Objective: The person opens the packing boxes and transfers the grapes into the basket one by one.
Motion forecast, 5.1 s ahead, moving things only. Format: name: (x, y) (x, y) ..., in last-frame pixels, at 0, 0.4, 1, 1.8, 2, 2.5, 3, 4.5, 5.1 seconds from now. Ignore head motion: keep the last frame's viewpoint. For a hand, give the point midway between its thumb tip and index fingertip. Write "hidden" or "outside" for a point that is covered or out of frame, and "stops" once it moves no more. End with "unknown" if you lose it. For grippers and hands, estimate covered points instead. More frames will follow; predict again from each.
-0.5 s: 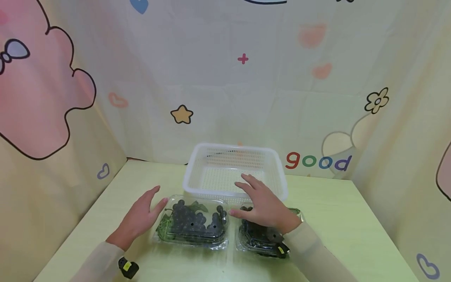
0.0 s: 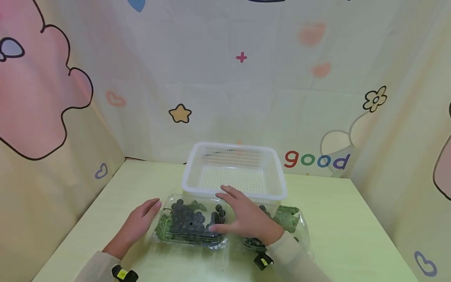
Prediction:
left hand: (167, 197) (168, 203) (169, 208) (169, 210) (169, 212) (169, 212) stops
right hand: (217, 205) (200, 218) (187, 224) (180, 227) (179, 228) (176, 227) (167, 226) (167, 227) (180, 222)

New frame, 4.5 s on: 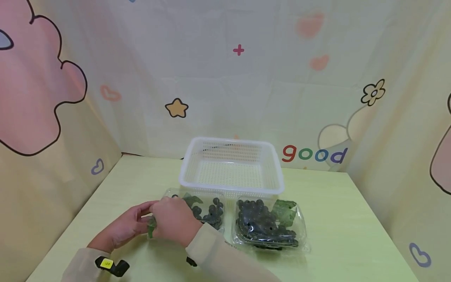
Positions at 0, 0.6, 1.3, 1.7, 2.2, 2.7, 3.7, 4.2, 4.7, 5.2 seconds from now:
clear plastic clamshell box: (187, 216) (187, 215) (187, 215) (188, 215) (188, 214) (184, 215) (162, 208) (156, 204) stops
bunch of dark grapes with green leaves: (187, 215) (186, 215) (185, 215) (185, 215) (185, 216) (184, 217) (158, 215) (151, 211) (147, 210) (147, 210)
left hand: (166, 209) (167, 211) (168, 211) (168, 212) (168, 211) (158, 214) (138, 195) (138, 186) (141, 183) (125, 191)
right hand: (164, 222) (177, 218) (210, 221) (211, 220) (211, 221) (208, 215) (177, 191) (177, 178) (181, 172) (177, 166)

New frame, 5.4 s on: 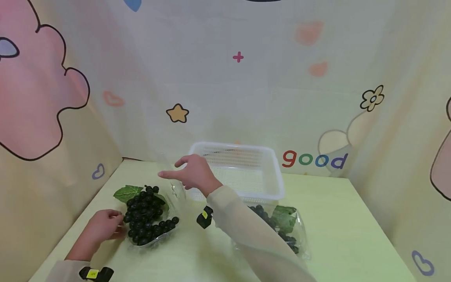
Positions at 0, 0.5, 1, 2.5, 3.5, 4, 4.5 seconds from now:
clear plastic clamshell box: (154, 208) (155, 209) (149, 215) (149, 235) (151, 230) (150, 231) (154, 231)
bunch of dark grapes with green leaves: (147, 215) (143, 215) (133, 217) (120, 227) (125, 222) (125, 221) (129, 221)
left hand: (132, 209) (130, 208) (123, 204) (119, 204) (122, 200) (122, 201) (126, 202)
right hand: (174, 169) (182, 176) (189, 189) (201, 232) (190, 214) (158, 218) (164, 219)

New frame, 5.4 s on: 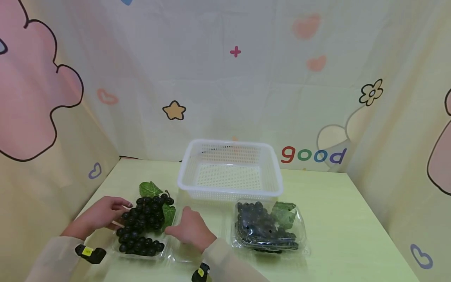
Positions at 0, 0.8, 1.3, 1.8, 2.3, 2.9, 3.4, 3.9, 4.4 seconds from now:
right hand: (180, 220) (182, 207) (168, 201) (157, 202) (153, 206) stops

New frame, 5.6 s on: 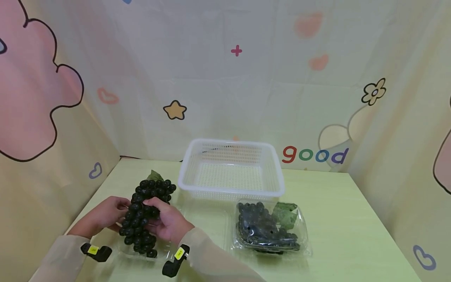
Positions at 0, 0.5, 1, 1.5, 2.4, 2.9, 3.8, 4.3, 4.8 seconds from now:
bunch of dark grapes with green leaves: (146, 214) (146, 207) (150, 194) (161, 177) (194, 152) (208, 146) (212, 161) (211, 164) (210, 167)
right hand: (151, 198) (152, 191) (154, 179) (166, 164) (198, 141) (210, 136) (215, 153) (214, 157) (213, 160)

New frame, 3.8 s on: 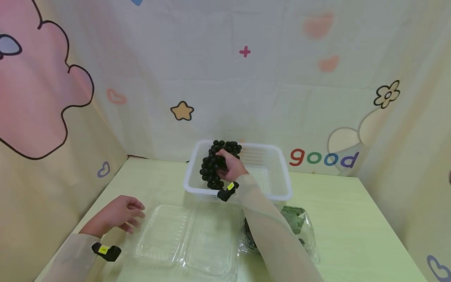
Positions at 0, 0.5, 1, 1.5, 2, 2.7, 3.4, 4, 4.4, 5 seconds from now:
bunch of dark grapes with green leaves: (218, 162) (217, 165) (216, 169) stops
left hand: (151, 207) (151, 208) (151, 209) (150, 209) (150, 209) (157, 193) (215, 216) (238, 227) (241, 226) (242, 225)
right hand: (221, 154) (220, 159) (219, 162) (221, 163) (225, 160) (229, 155) (237, 182) (248, 229) (251, 236) (252, 236)

